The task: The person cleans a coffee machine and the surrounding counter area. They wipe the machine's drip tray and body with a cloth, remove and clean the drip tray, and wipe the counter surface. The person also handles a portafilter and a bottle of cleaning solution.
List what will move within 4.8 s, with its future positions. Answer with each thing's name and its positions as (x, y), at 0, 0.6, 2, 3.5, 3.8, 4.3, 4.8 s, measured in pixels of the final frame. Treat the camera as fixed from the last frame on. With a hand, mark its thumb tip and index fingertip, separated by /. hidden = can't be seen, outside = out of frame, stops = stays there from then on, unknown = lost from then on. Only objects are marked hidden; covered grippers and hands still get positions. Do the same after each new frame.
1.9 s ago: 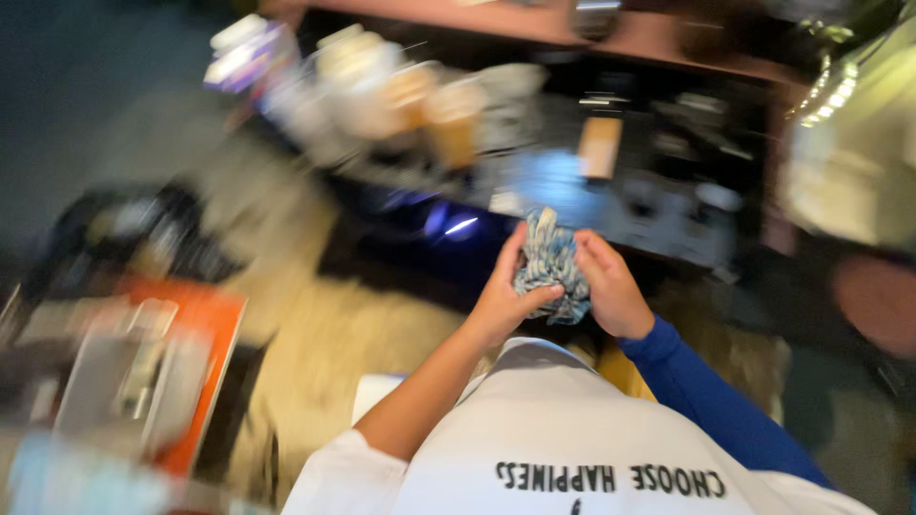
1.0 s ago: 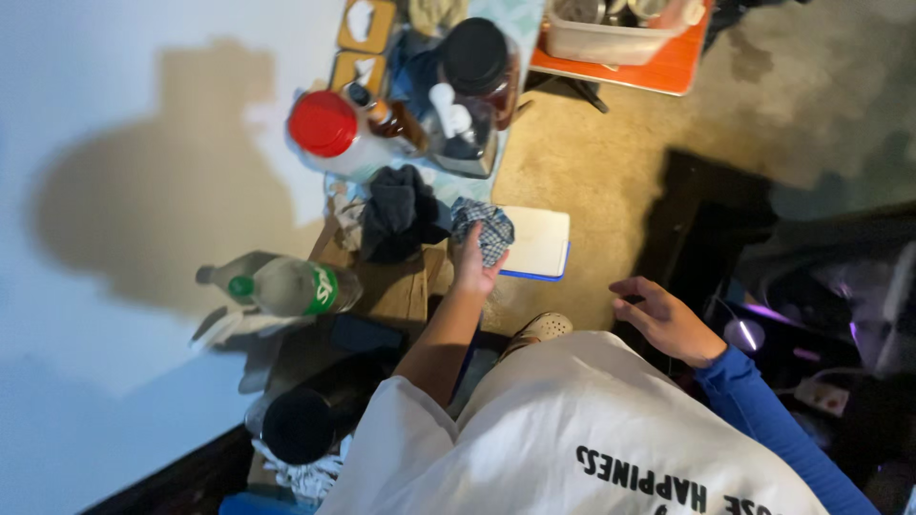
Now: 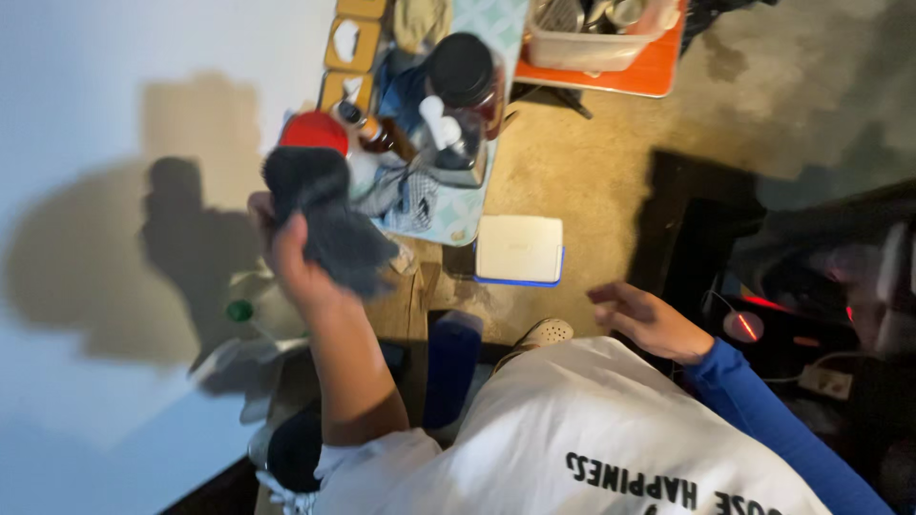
dark gray cloth: (326, 217) (902, 448) outside outside stops
left hand: (303, 232)/(285, 215) outside outside outside outside outside outside
right hand: (596, 310)/(587, 293) (791, 464)/(796, 439) outside outside outside outside outside

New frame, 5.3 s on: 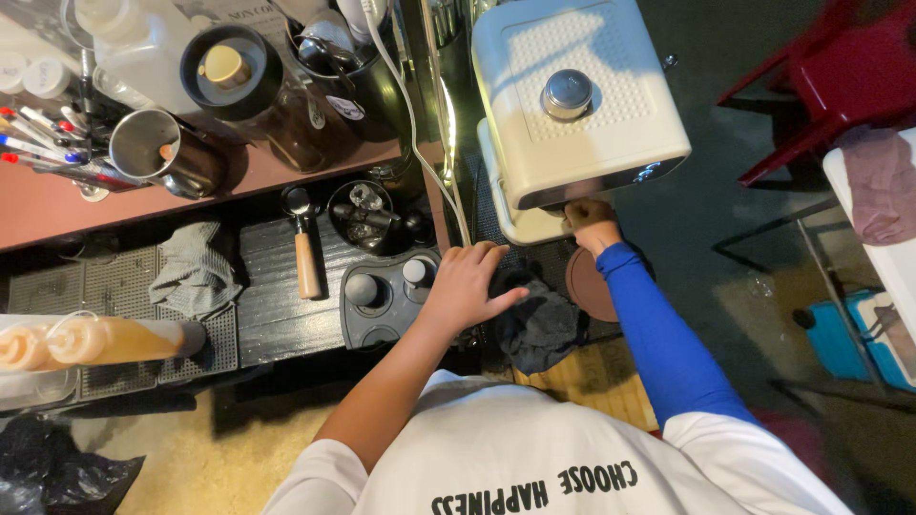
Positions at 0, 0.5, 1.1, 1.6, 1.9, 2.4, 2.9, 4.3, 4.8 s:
black utensil holder with tools: (348, 79) (348, 79) (348, 79) (348, 79) (348, 79) (348, 79) (348, 79) (343, 74) (363, 111)
left hand: (523, 293)/(502, 248) (525, 290)/(502, 249) (522, 289)/(498, 250) (521, 287)/(496, 254) (519, 288)/(496, 257) (518, 288)/(495, 260) (432, 237)/(429, 238) (329, 136)/(308, 103) (333, 170)/(314, 143)
right hand: (569, 208)/(570, 219) (614, 216)/(655, 170) (605, 222)/(647, 172) (610, 222)/(643, 178) (579, 221)/(585, 221) (566, 222)/(577, 217) (482, 254)/(482, 242) (354, 136)/(350, 107) (367, 180)/(371, 148)

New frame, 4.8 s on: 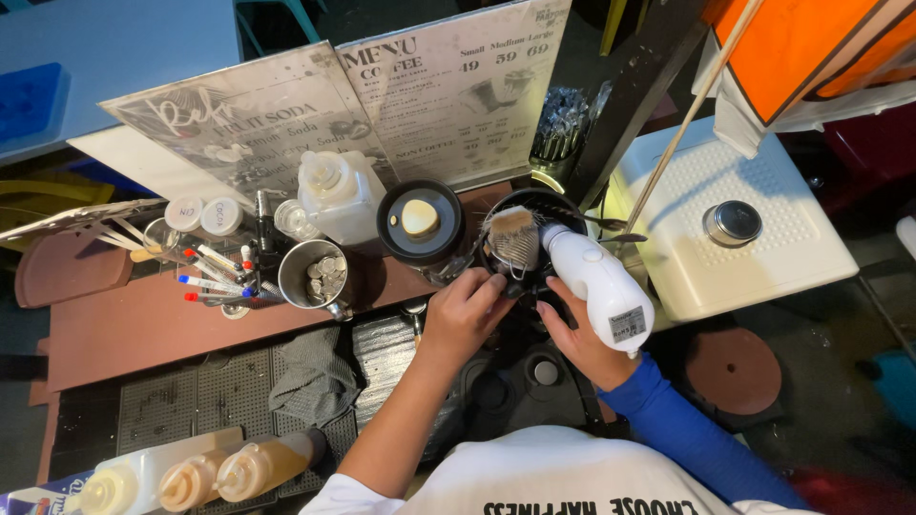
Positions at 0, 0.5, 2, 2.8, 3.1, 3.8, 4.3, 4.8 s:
thin cleaning brush: hidden hidden hidden (450, 220) (475, 229) (509, 219) (497, 219) (520, 336)
black utensil holder with tools: (532, 240) (535, 230) (527, 230) (521, 217) (525, 223) (531, 213) (518, 193) (517, 200)
left hand: (510, 299)/(500, 279) (515, 290)/(507, 274) (504, 291)/(501, 270) (492, 284)/(489, 234) (478, 282)/(481, 269) (486, 239)/(485, 242) (453, 236)/(444, 229) (468, 342)/(464, 336)
right hand: (541, 307)/(550, 278) (538, 291)/(558, 271) (518, 280)/(566, 225) (509, 267)/(565, 219) (509, 273)/(570, 215) (509, 256)/(581, 198) (504, 234)/(576, 185) (601, 368)/(608, 307)

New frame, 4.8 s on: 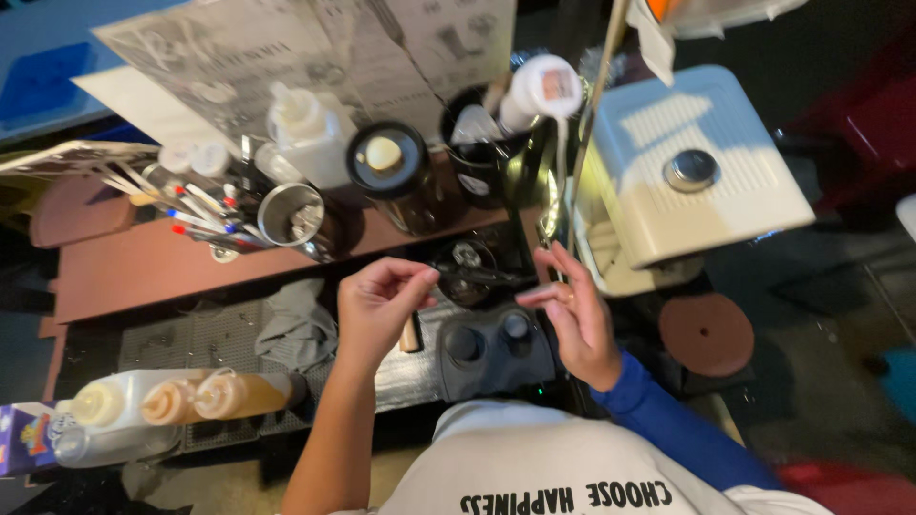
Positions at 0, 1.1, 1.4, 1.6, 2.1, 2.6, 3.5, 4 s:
thin cleaning brush: (479, 273) (669, 268) (682, 268) hidden hidden hidden hidden hidden
left hand: (428, 276)/(427, 272) (717, 244)/(708, 243) (727, 231)/(730, 214) (717, 222)/(721, 209) (717, 219)/(717, 208) stops
right hand: (552, 302)/(560, 244) (680, 260)/(668, 268) (697, 264)/(685, 271) (710, 253)/(700, 264) (686, 264)/(676, 271) (696, 249)/(687, 256) stops

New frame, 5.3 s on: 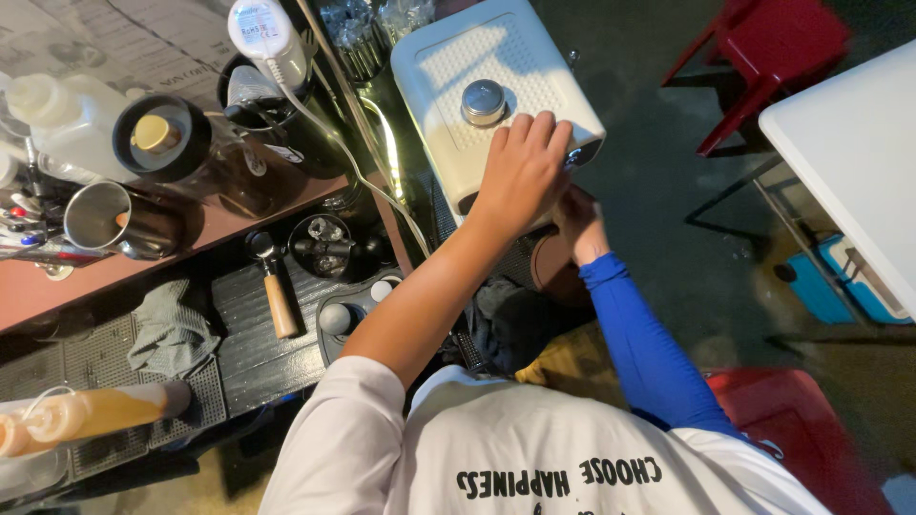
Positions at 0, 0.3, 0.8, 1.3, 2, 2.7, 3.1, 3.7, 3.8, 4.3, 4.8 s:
small black pitcher: hidden hidden hidden hidden (510, 205) (510, 205) (516, 207) (535, 197) (556, 191) (711, 327) (668, 135)
thin cleaning brush: hidden hidden hidden (546, 195) (548, 226) (500, 283) (497, 304) (507, 312) (513, 310) (534, 308) (521, 310)
left hand: (560, 174)/(563, 131) (566, 158)/(575, 126) (543, 212)/(538, 179) (485, 332)/(481, 328) (515, 324)/(516, 327) (517, 307)/(524, 305) (501, 314)/(502, 321) (508, 327)/(510, 333) (512, 327)/(514, 333) (530, 325)/(532, 332) (519, 328)/(519, 336)
right hand: (554, 194)/(554, 191) (560, 183)/(555, 198) (552, 190)/(547, 203) (553, 198)/(557, 211) (569, 238)/(561, 244) (527, 308)/(524, 312) (528, 219)/(535, 211) (549, 206)/(551, 199) (571, 209)/(578, 209) (710, 342)/(713, 339) (698, 169)/(712, 181)

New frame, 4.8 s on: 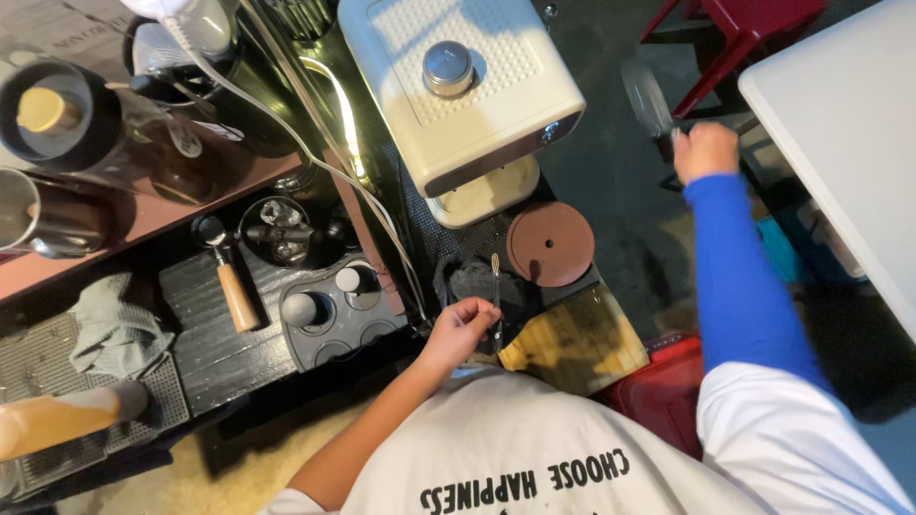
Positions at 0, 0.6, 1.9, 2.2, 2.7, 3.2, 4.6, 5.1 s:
small black pitcher: (648, 100) (530, 170) (483, 184) stops
thin cleaning brush: (497, 293) (491, 295) (491, 274) (489, 245) (489, 190) (522, 175) (526, 163) (529, 171)
left hand: (495, 312)/(496, 321) (491, 314)/(493, 321) (492, 296)/(494, 302) (491, 265)/(495, 273) (431, 206)/(424, 170) (428, 188)/(425, 156) stops
right hand: (678, 136)/(692, 149) (548, 192)/(556, 187) (546, 170)/(560, 174) (499, 286)/(491, 277) (488, 194)/(481, 190) (537, 188)/(529, 190) (539, 170)/(541, 178) (540, 177)/(533, 185)

